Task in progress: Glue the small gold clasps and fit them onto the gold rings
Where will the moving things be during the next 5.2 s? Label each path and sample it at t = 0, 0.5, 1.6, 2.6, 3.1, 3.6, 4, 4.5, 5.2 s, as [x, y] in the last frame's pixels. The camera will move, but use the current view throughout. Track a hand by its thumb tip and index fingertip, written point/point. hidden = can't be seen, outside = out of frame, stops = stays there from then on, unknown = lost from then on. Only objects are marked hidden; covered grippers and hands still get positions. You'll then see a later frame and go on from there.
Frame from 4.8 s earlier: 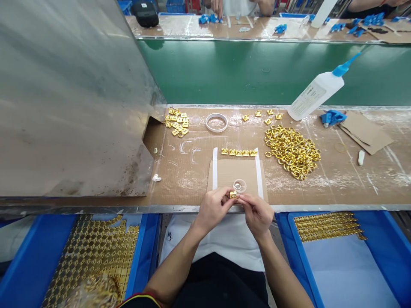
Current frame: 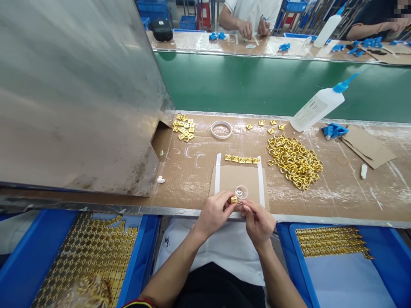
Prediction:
thin glue applicator pin: [241, 203] [241, 203] [241, 203] [241, 203] [241, 204] [250, 196] [243, 192] [249, 196] [241, 202]
right hand: [247, 205]/[239, 202] [248, 205]/[239, 201] [247, 205]/[239, 202] [247, 206]/[239, 203] [247, 205]/[239, 203] [256, 196]/[249, 197] [247, 192]/[240, 192] [258, 197]/[251, 194] [247, 207]/[239, 202]

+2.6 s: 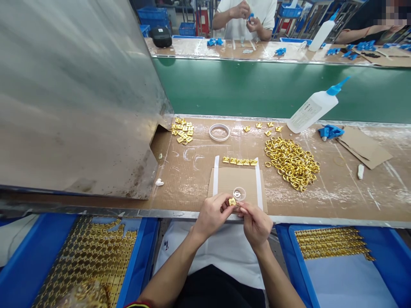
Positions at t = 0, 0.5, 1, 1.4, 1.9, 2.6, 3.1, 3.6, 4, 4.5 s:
thin glue applicator pin: [239, 204] [239, 205] [248, 198] [241, 193] [247, 197] [239, 204] stops
right hand: [244, 208]/[237, 204] [245, 207]/[236, 204] [253, 198]/[246, 198] [244, 193]/[238, 193] [255, 198]/[248, 196] [244, 208]/[237, 203] stops

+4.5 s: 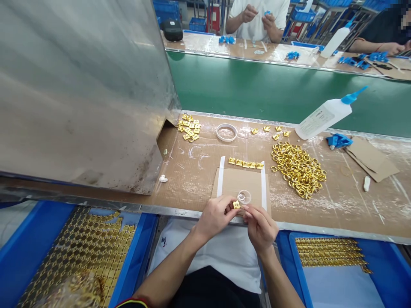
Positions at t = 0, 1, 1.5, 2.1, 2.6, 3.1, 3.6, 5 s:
small square gold clasp: [236, 204] [236, 205] [236, 205] [236, 206] [236, 206] [236, 205] [236, 205] [230, 255]
left hand: [237, 208]/[238, 206] [237, 208]/[238, 206] [237, 207]/[239, 206] [237, 207]/[238, 206] [237, 207]/[239, 206] [237, 207]/[238, 206] [236, 208]/[238, 206] [235, 264]/[231, 253]
right hand: [249, 212]/[241, 208] [249, 212]/[241, 208] [248, 212]/[240, 208] [248, 212]/[240, 207] [248, 212]/[240, 207] [249, 211]/[241, 208] [249, 212]/[242, 207] [237, 270]/[233, 267]

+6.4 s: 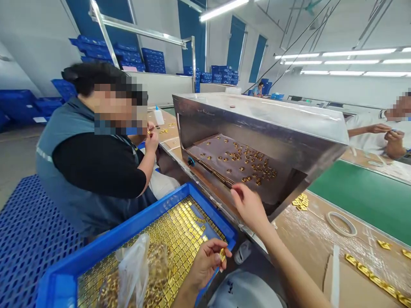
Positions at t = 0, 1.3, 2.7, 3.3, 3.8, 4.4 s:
small square gold clasp: [223, 254] hidden outside [337, 303] outside outside
left hand: [221, 256]/[226, 247] [204, 234]/[205, 232] outside/[339, 299] [338, 307]/[333, 294] outside outside
right hand: [233, 190]/[230, 191] [209, 168]/[205, 167] outside/[345, 306] outside/[345, 307] outside outside

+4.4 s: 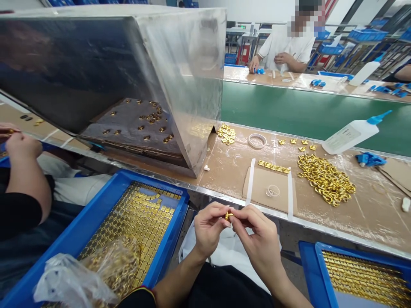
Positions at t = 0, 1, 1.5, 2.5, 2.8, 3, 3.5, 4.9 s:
small square gold clasp: [227, 216] [221, 209] [219, 211] [216, 205] [212, 199] [210, 198] [218, 205] [234, 193]
gold ring: [230, 216] [225, 210] [223, 210] [219, 203] [216, 196] [213, 195] [222, 204] [236, 188]
left hand: [231, 223]/[231, 213] [216, 214]/[223, 207] [217, 218]/[221, 209] [215, 211]/[218, 203] [211, 199]/[215, 201] [209, 195]/[212, 203] [219, 195]/[219, 209] [240, 197]/[232, 195]
right hand: [231, 215]/[227, 218] [225, 207]/[224, 215] [226, 207]/[222, 217] [225, 200]/[222, 209] [220, 197]/[215, 202] [218, 199]/[214, 200] [228, 209]/[224, 203] [239, 194]/[236, 187]

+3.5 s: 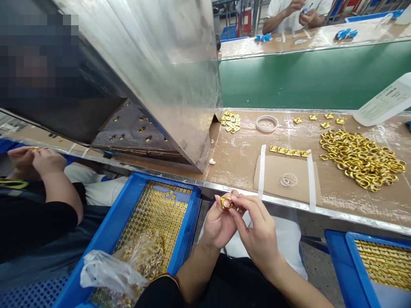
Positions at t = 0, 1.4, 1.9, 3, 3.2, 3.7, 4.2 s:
small square gold clasp: [223, 204] [240, 189] [251, 193] [252, 194] [251, 195] stops
gold ring: [227, 203] [242, 183] [251, 185] [253, 189] [252, 190] stops
left hand: [222, 193]/[226, 207] [246, 194]/[239, 191] [252, 186]/[250, 190] [253, 188]/[252, 195] [254, 189]/[252, 196] [259, 196]/[251, 203] [256, 191]/[254, 197]
right hand: [235, 207]/[229, 202] [246, 190]/[243, 181] [258, 189]/[256, 177] [256, 186]/[249, 185] [255, 188]/[250, 186] [256, 193]/[251, 193] [257, 190]/[252, 185]

